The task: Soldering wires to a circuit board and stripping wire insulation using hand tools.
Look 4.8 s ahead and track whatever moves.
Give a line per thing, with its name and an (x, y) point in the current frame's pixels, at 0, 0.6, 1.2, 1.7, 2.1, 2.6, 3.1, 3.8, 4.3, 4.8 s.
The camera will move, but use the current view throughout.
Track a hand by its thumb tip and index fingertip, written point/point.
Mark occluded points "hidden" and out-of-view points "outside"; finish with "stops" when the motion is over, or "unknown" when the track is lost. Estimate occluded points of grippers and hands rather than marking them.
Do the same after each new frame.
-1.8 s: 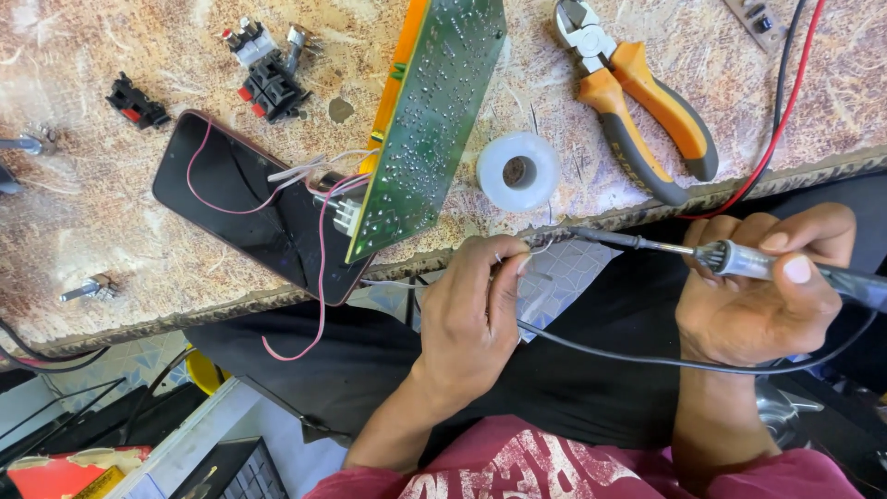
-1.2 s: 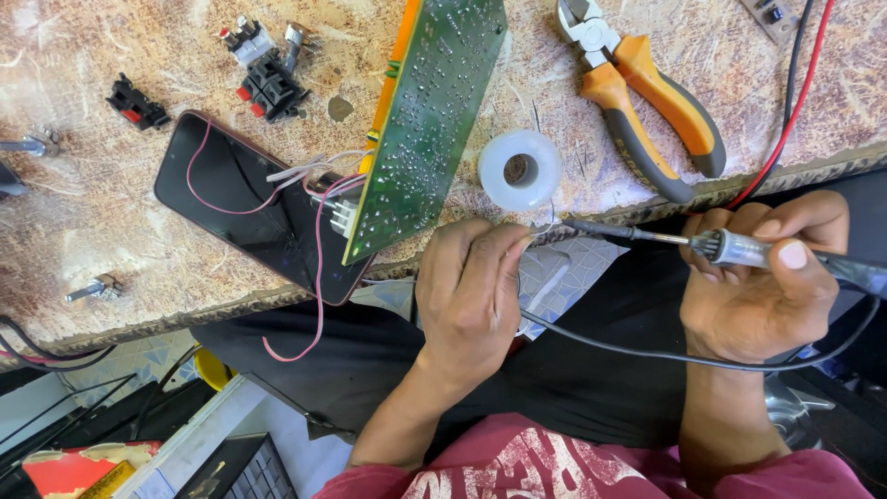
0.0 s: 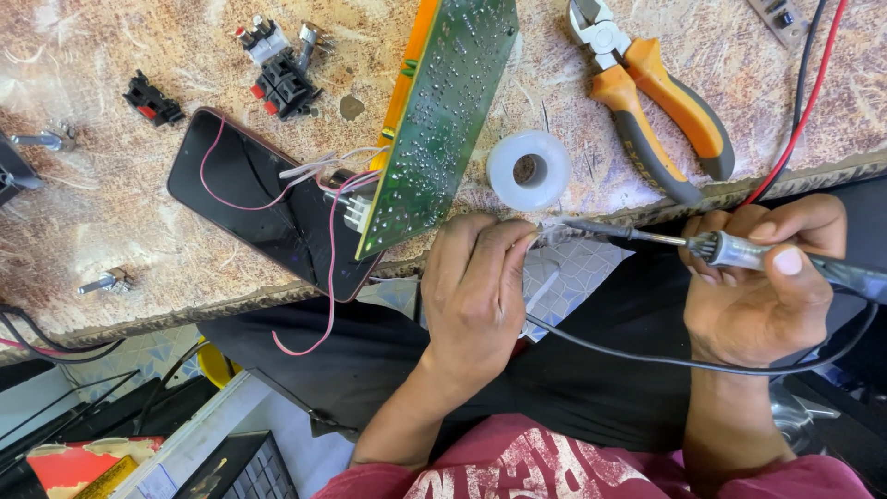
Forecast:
soldering iron: (732, 251) (740, 248) (787, 260) (787, 263) (698, 285) (675, 281) (776, 273) (753, 262) (733, 259) (730, 261)
white ribbon wire: (541, 291) (541, 294) (532, 327) (545, 320) (589, 323) (595, 327) (542, 278) (536, 244) stops
left hand: (525, 236)/(525, 224) (532, 237)/(532, 227) (544, 283)/(568, 285) (551, 284)/(545, 315) (605, 336)/(557, 342) (608, 345)/(573, 343) (554, 279)/(548, 271) (530, 251)/(531, 245) stops
right hand: (777, 249)/(768, 243) (791, 246)/(776, 240) (838, 260)/(819, 254) (842, 264)/(823, 256) (681, 342)/(681, 313) (634, 320)/(661, 319) (726, 332)/(764, 303) (809, 277)/(783, 272) (781, 271)/(762, 269) (781, 270)/(761, 271)

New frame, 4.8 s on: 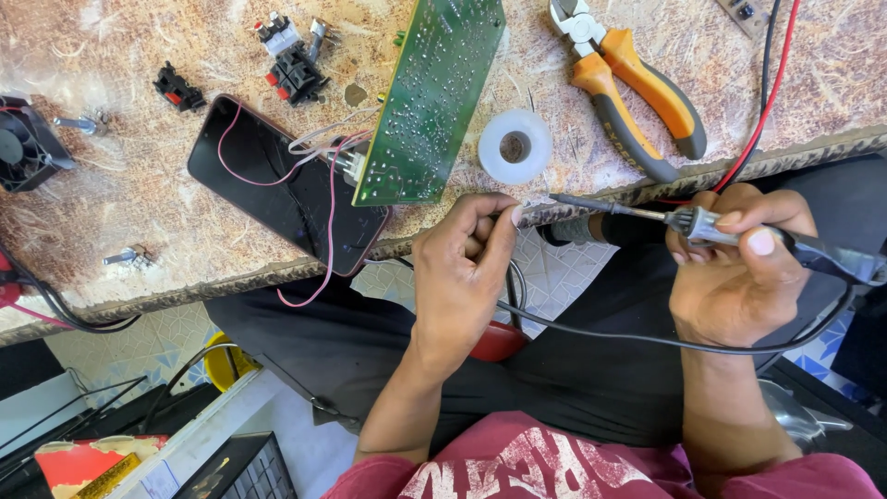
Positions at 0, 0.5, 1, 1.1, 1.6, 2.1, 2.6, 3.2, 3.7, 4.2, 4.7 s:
soldering iron: (705, 226) (706, 226) (711, 225) (707, 225) (711, 225) (708, 222) (711, 220) (875, 259) (713, 217) (444, 202) (447, 158)
white ribbon wire: (524, 208) (524, 207) (525, 206) (525, 206) (525, 205) (526, 205) (526, 205) (521, 254) (456, 397) (447, 443) (407, 465)
green circuit board: (428, 101) (428, 101) (428, 101) (428, 101) (428, 101) (428, 101) (428, 101) (428, 101) (428, 101) (426, 115) (443, 113)
left hand: (516, 216)/(518, 212) (518, 217)/(518, 213) (518, 216)/(519, 212) (517, 216)/(519, 212) (518, 215)/(520, 211) (518, 214)/(519, 211) (519, 214)/(519, 210) (504, 259)/(508, 259) (429, 396)/(448, 384) (426, 401)/(446, 381) (359, 418)/(382, 391)
right hand: (750, 230)/(734, 235) (748, 230)/(734, 234) (753, 228)/(737, 233) (750, 229)/(734, 234) (754, 227)/(738, 233) (753, 228)/(735, 232) (760, 224)/(739, 229) (875, 326)/(877, 266) (620, 180)/(612, 138) (354, 233)/(359, 150) (365, 206)/(370, 212)

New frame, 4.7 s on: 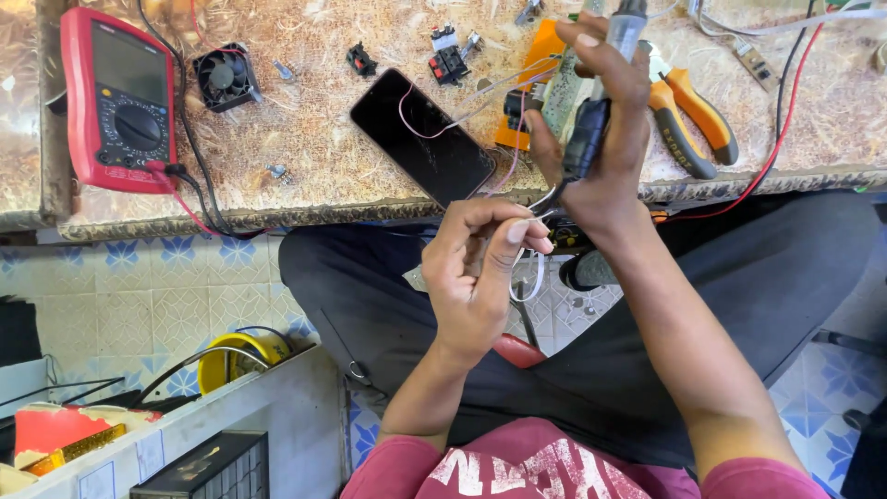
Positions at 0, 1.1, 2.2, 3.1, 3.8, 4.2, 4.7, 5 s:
soldering iron: (621, 42) (742, 21) (722, 29) (718, 29) (710, 34) (698, 39) stops
white ribbon wire: (536, 274) (560, 177) (562, 195) (558, 186) (554, 198) (547, 209) stops
green circuit board: (554, 91) (631, 47) (617, 52) (612, 55) (606, 57) (599, 60) stops
left hand: (516, 221)/(524, 221) (569, 63)/(569, 51) (590, 62)/(582, 61) (559, 56)/(608, 41) (564, 72)/(581, 71) (570, 77)/(577, 63) stops
right hand: (530, 101)/(578, 56) (689, 83)/(752, 7) (672, 103)/(732, 31) (665, 95)/(723, 27) (658, 103)/(714, 34) (648, 116)/(701, 40) (644, 113)/(700, 41) (643, 110)/(699, 40)

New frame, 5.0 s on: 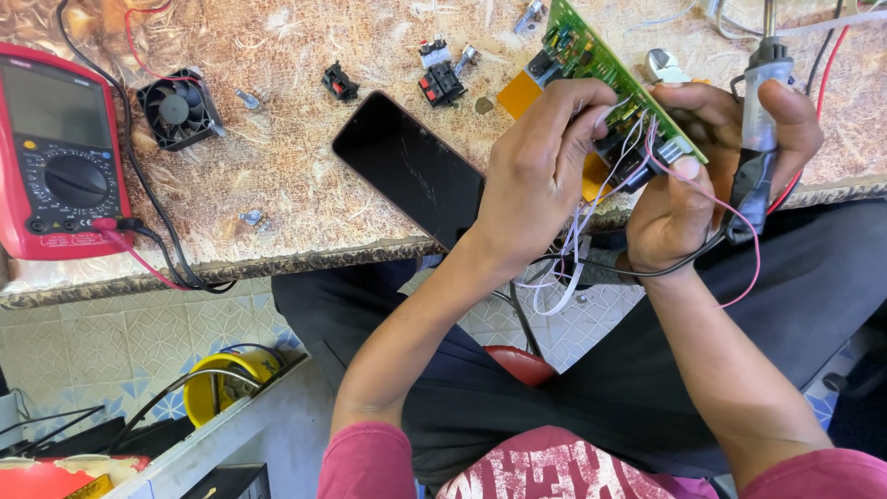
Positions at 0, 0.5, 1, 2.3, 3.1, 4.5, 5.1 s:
soldering iron: (764, 94) (763, 93) (765, 91) (770, 101) (768, 124) (807, 144) (800, 133)
white ribbon wire: (577, 274) (576, 275) (576, 272) (575, 271) (613, 261) (691, 232) (688, 239)
green circuit board: (617, 86) (618, 85) (617, 80) (625, 98) (654, 78) (655, 93) (655, 92)
left hand: (601, 118)/(612, 102) (602, 121)/(614, 100) (607, 120)/(607, 98) (611, 99)/(614, 99) (618, 108)/(621, 108) (639, 109)/(618, 107) (640, 111)/(619, 114)
right hand: (695, 169)/(766, 94) (694, 170)/(766, 94) (695, 168)/(768, 94) (683, 161)/(765, 105) (671, 195)/(762, 140) (872, 116)/(814, 142) (861, 103)/(804, 137)

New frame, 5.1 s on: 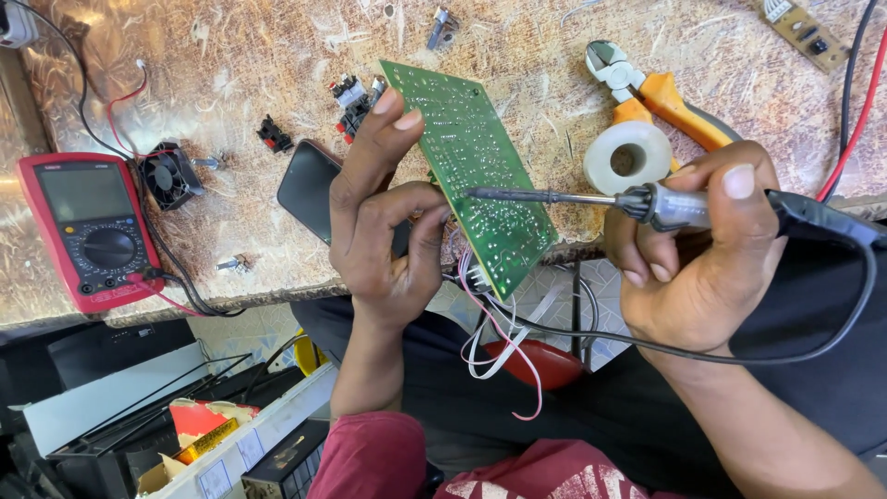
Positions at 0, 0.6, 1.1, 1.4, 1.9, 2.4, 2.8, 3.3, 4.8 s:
soldering iron: (669, 208) (859, 214) outside (755, 375) (744, 352) (746, 347) (826, 270) (696, 213) (675, 227)
white ribbon wire: (500, 349) (505, 341) (478, 351) (441, 357) (442, 355) (445, 358) (469, 366) (473, 353) (466, 351)
green circuit board: (471, 173) (468, 176) (459, 181) (458, 180) (457, 179) (455, 181) (460, 186) (467, 175) (472, 172)
right hand: (734, 177)/(689, 204) outside/(856, 216) outside (754, 385)/(781, 367) (741, 370)/(776, 351) (755, 369)/(780, 350) outside/(852, 276) (802, 222)/(699, 202) (771, 236)/(682, 214)

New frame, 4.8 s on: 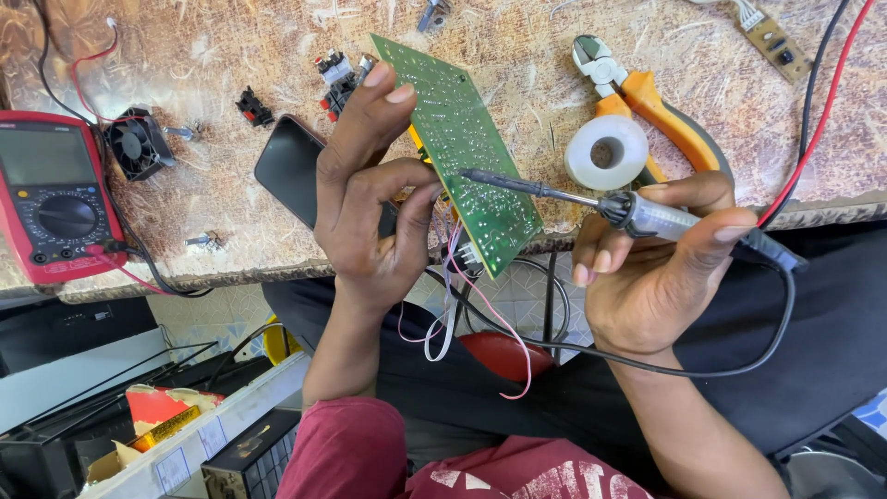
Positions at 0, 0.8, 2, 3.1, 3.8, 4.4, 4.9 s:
soldering iron: (650, 218) (639, 239) (634, 245) (635, 246) (664, 247) outside outside
white ribbon wire: (445, 330) (431, 332) (433, 330) (435, 330) (447, 336) (479, 329) (473, 337)
right hand: (737, 228)/(657, 207) (689, 237)/(665, 229) (683, 247)/(658, 233) (683, 249)/(659, 235) (717, 252)/(691, 234) outside outside

